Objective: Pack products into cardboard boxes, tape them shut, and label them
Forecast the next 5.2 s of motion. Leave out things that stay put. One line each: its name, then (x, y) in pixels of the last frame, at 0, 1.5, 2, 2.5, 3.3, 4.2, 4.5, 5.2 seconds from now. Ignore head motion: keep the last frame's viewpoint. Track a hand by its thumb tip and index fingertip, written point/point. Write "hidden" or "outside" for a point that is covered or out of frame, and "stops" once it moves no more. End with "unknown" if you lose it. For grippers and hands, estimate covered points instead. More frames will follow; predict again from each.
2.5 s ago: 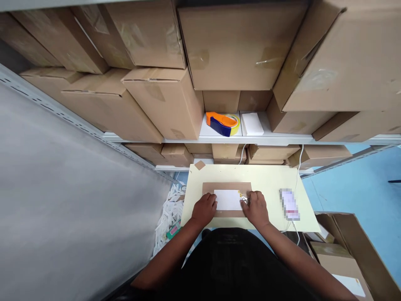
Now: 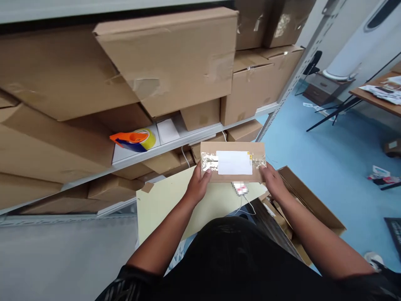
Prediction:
white shipping label: (234, 163) (277, 198) stops
small taped cardboard box: (233, 162) (274, 199) stops
left hand: (208, 169)/(205, 157) (207, 159)/(212, 160) (124, 218)/(139, 211) (142, 235)/(150, 230) (136, 248)/(139, 242) outside outside unknown

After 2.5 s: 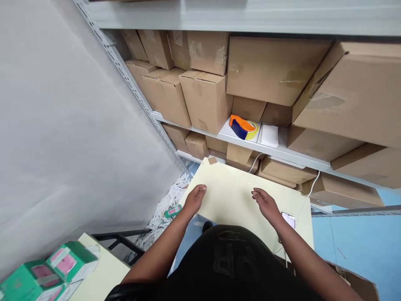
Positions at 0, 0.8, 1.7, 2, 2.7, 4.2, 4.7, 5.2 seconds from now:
green product box: (72, 261) (72, 261) (72, 261) (72, 261) outside (220, 191) (225, 189) (223, 188)
left hand: (205, 188)/(207, 189) (198, 192)/(199, 190) (129, 230)/(130, 226) outside outside (204, 209)/(205, 200) (221, 188)/(223, 179) (216, 188)/(221, 189)
right hand: (254, 192)/(253, 190) (247, 195)/(248, 193) (178, 202)/(181, 200) (148, 229)/(152, 225) (107, 274)/(118, 264) (219, 200)/(225, 186) (225, 199)/(229, 186) (230, 191)/(231, 186)

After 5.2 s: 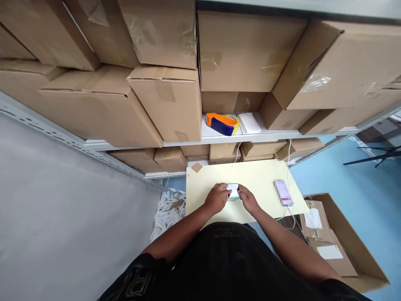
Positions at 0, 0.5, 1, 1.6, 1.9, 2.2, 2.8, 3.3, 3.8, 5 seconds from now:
green product box: (232, 191) (237, 192) (240, 188) (241, 190) (242, 187) (240, 186) (247, 191) stops
pink tumbler: hidden (234, 190) (234, 190) (236, 189) (238, 188) (239, 183) (234, 176) (245, 177) (246, 177) (242, 170)
left hand: (225, 195)/(231, 194) (232, 190)/(231, 180) (234, 193)/(231, 180) (239, 194)/(234, 189) (241, 193)/(236, 186) (243, 188)/(239, 179) (227, 177)/(223, 169) (252, 183)/(242, 168) (257, 175)/(252, 171) (249, 167)/(242, 159)
right hand: (239, 191)/(235, 185) (240, 194)/(236, 186) (242, 190)/(238, 182) (239, 199)/(237, 181) (237, 198)/(237, 181) (235, 197)/(236, 181) (253, 187)/(252, 170) (259, 185)/(251, 178) (262, 187)/(252, 180) (255, 185)/(246, 181)

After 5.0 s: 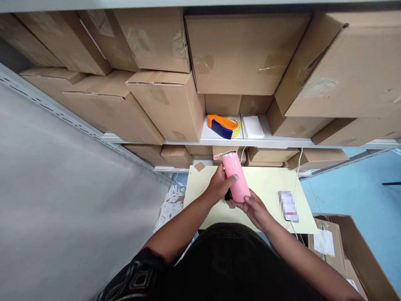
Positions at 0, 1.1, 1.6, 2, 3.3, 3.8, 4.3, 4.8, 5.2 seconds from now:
green product box: (229, 199) hidden (231, 195) (233, 198) (234, 201) (234, 199) (210, 182) (203, 174) (203, 174)
pink tumbler: (236, 176) (241, 185) (254, 182) (235, 198) hidden hidden hidden hidden hidden
left hand: (238, 176)/(234, 166) (238, 198)/(240, 177) (225, 193)/(222, 196) (224, 197)/(223, 200) (230, 211)/(234, 200) (231, 204)/(229, 190) (207, 184)/(207, 177) (189, 181)/(191, 177) (184, 205)/(186, 206)
right hand: (243, 195)/(238, 189) (239, 182)/(243, 170) (262, 179)/(268, 171) (234, 207)/(234, 191) (241, 215)/(241, 197) (237, 202)/(239, 195) (213, 182)/(214, 179) (213, 165)/(214, 160) (222, 136)/(228, 127)

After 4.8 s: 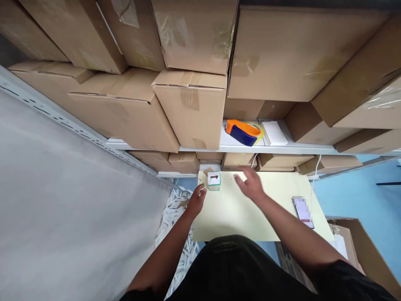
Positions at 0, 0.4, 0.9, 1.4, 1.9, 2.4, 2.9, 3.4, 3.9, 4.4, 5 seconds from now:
orange and blue tape dispenser: (243, 133) (244, 132) (272, 195) (274, 205) (281, 206) stops
left hand: (204, 189)/(204, 185) (201, 216)/(203, 217) (211, 220)/(212, 218) (238, 235)/(238, 232) (253, 260)/(250, 253) outside outside outside unknown
right hand: (235, 173)/(235, 167) (244, 141)/(249, 132) (274, 210)/(277, 208) (278, 216)/(278, 212) (289, 228)/(286, 220) (268, 243)/(267, 234) (227, 295)/(227, 275) outside outside outside outside

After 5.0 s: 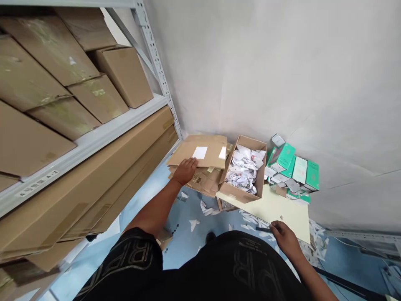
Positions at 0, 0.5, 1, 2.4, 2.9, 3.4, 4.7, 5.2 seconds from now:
folding cardboard carton with old labels: (199, 151) (176, 127) (221, 137) outside outside outside outside outside
left hand: (194, 171)/(199, 164) (148, 146)/(147, 141) (175, 156)/(179, 151) outside outside outside outside outside
right hand: (271, 226)/(271, 227) (266, 225)/(266, 225) (287, 218)/(286, 211) outside outside unknown

